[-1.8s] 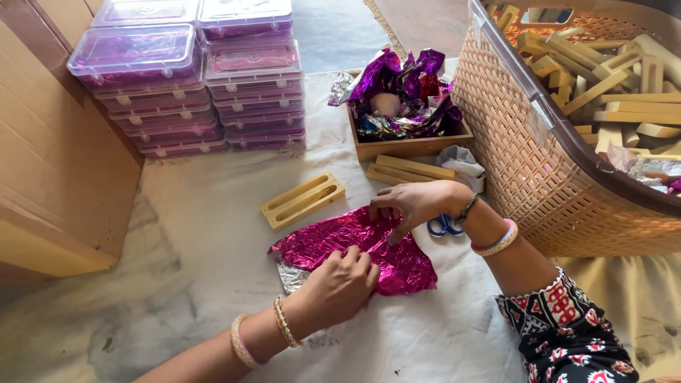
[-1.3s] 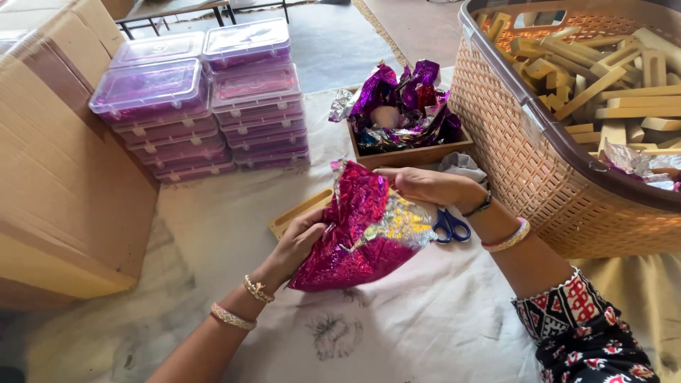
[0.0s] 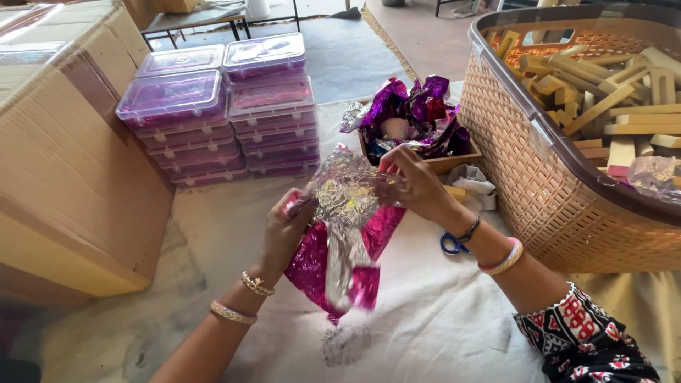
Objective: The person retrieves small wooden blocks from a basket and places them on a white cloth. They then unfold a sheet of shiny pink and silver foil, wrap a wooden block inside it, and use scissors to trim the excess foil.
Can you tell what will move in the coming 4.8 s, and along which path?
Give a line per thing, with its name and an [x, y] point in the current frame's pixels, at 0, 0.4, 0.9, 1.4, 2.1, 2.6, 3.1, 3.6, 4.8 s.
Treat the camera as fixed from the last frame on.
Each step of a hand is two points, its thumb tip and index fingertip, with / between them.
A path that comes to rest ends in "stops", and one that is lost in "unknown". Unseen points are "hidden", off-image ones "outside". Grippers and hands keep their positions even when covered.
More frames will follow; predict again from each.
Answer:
pink and silver foil sheet: [343, 226] [324, 232] [312, 239] [320, 247] [357, 262] [382, 264] [358, 270] [403, 269] [359, 287]
left hand: [314, 206]/[315, 208] [299, 192]/[296, 194] [309, 204]/[292, 183] [293, 212]/[294, 194] [336, 246]/[334, 213] [334, 232]/[304, 191] [297, 198]/[293, 200] [359, 251]/[366, 240] [371, 277]/[363, 257]
right hand: [374, 192]/[381, 173] [359, 215]/[357, 177] [366, 221]/[356, 175] [350, 232]/[344, 191] [370, 195]/[366, 181] [375, 201]/[379, 196] [382, 220]/[378, 208] [369, 205]/[366, 199] [401, 197]/[398, 192]

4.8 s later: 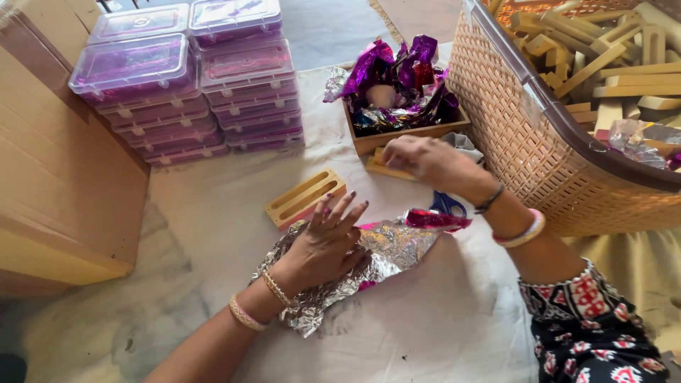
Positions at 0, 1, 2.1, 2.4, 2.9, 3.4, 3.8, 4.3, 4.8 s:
pink and silver foil sheet: [351, 264] [357, 258] [352, 278] stops
blue-handled scissors: [443, 203] [457, 229] [464, 268] [461, 264] [444, 257] [431, 250] [423, 244] [420, 237] [420, 234]
left hand: [363, 253]/[354, 233] [381, 243]/[380, 207] [374, 242]/[408, 237] [377, 244]/[406, 237] [378, 245]/[404, 239] [385, 251]/[409, 241] [387, 254]/[408, 239] [386, 254]/[408, 236] [385, 256]/[411, 233]
right hand: [392, 169]/[389, 164] [458, 232]/[461, 206] [480, 296]/[462, 273] [471, 288]/[469, 281] [457, 280]/[454, 274] [442, 274]/[446, 265] [429, 265]/[433, 258] [424, 253]/[420, 237] [429, 248]/[424, 233]

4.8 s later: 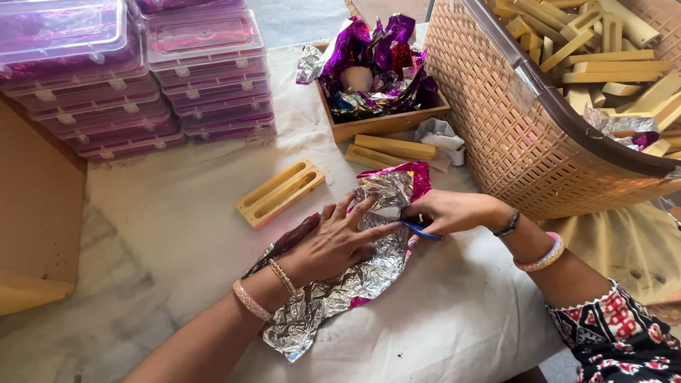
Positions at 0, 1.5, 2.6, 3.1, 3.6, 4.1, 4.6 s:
blue-handled scissors: [410, 226] [405, 225] [441, 232] stops
larger pink and silver foil offcut: hidden [387, 163] [393, 201] [609, 71] hidden hidden hidden
left hand: [372, 250]/[400, 225] [374, 254]/[374, 194] [376, 256]/[388, 215] [376, 253]/[388, 213] [377, 248]/[387, 208] [377, 242]/[385, 204] [353, 205]/[359, 192]
right hand: [415, 240]/[408, 224] [408, 243]/[405, 222] [391, 207]/[386, 189] [630, 66]/[633, 71] [552, 126]/[541, 140] [581, 126]/[569, 142] outside

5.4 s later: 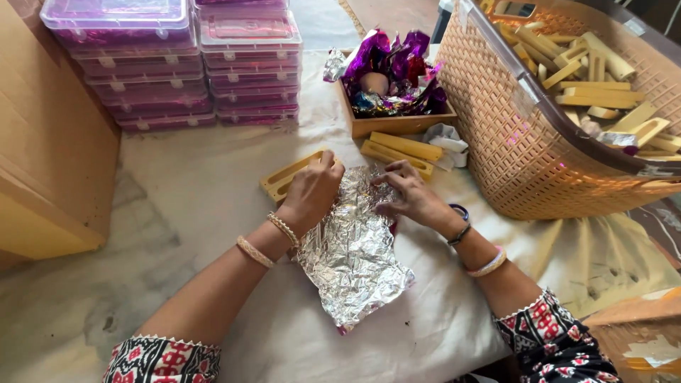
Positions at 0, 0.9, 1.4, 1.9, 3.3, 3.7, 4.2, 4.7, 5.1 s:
blue-handled scissors: [455, 212] [437, 212] [447, 224] [448, 243] [403, 270] [399, 259] [393, 253] [391, 249] [390, 244]
left hand: [326, 175]/[329, 173] [379, 240]/[371, 193] [382, 235]/[364, 189] [384, 236]/[364, 189] [378, 225]/[364, 187] stops
right hand: [375, 213]/[374, 183] [427, 213]/[423, 196] [462, 241]/[451, 214] [465, 268]/[452, 233] [405, 278]/[412, 285] [403, 267]/[418, 278] [398, 262]/[412, 273] [396, 258]/[409, 267] [394, 252]/[399, 261]

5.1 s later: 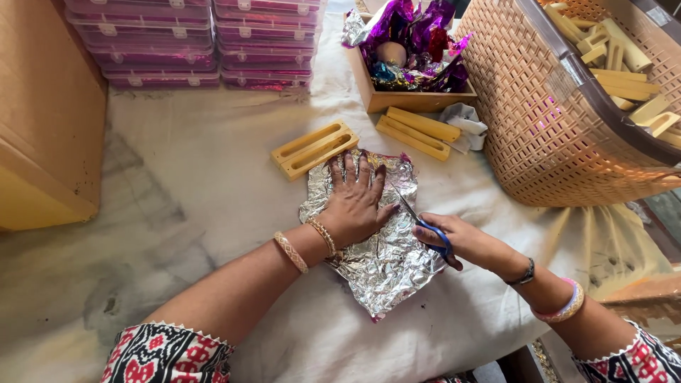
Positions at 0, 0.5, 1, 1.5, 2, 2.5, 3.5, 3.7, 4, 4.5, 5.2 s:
blue-handled scissors: [419, 222] [417, 217] [414, 211] [412, 205] [410, 201] [407, 196] [402, 184] [403, 182] [401, 179] [403, 171] [416, 170]
small silver foil offcut: hidden hidden hidden hidden hidden hidden hidden hidden [389, 152] [392, 150] [410, 138]
right hand: [414, 232]/[414, 241] [408, 227]/[401, 225] [407, 219]/[406, 227] [404, 214]/[400, 221] [401, 206]/[400, 219] [397, 201]/[404, 215] [389, 189]/[403, 201] [389, 189]/[401, 198] [387, 185]/[400, 193] [389, 176]/[399, 186] [402, 186]/[409, 133]

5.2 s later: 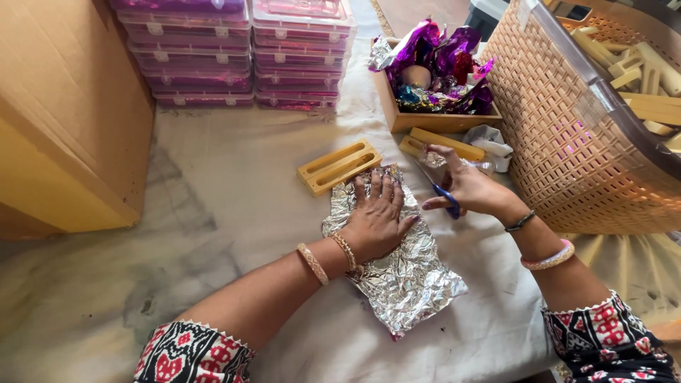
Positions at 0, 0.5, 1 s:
blue-handled scissors: [438, 190] [426, 204] [429, 206]
small silver foil offcut: [433, 159] [439, 172] [444, 184]
left hand: [414, 216]/[397, 183] [421, 227]/[447, 196] [416, 233]/[431, 215]
right hand: [424, 205]/[433, 154] [427, 214]/[427, 189] [449, 208]/[444, 180]

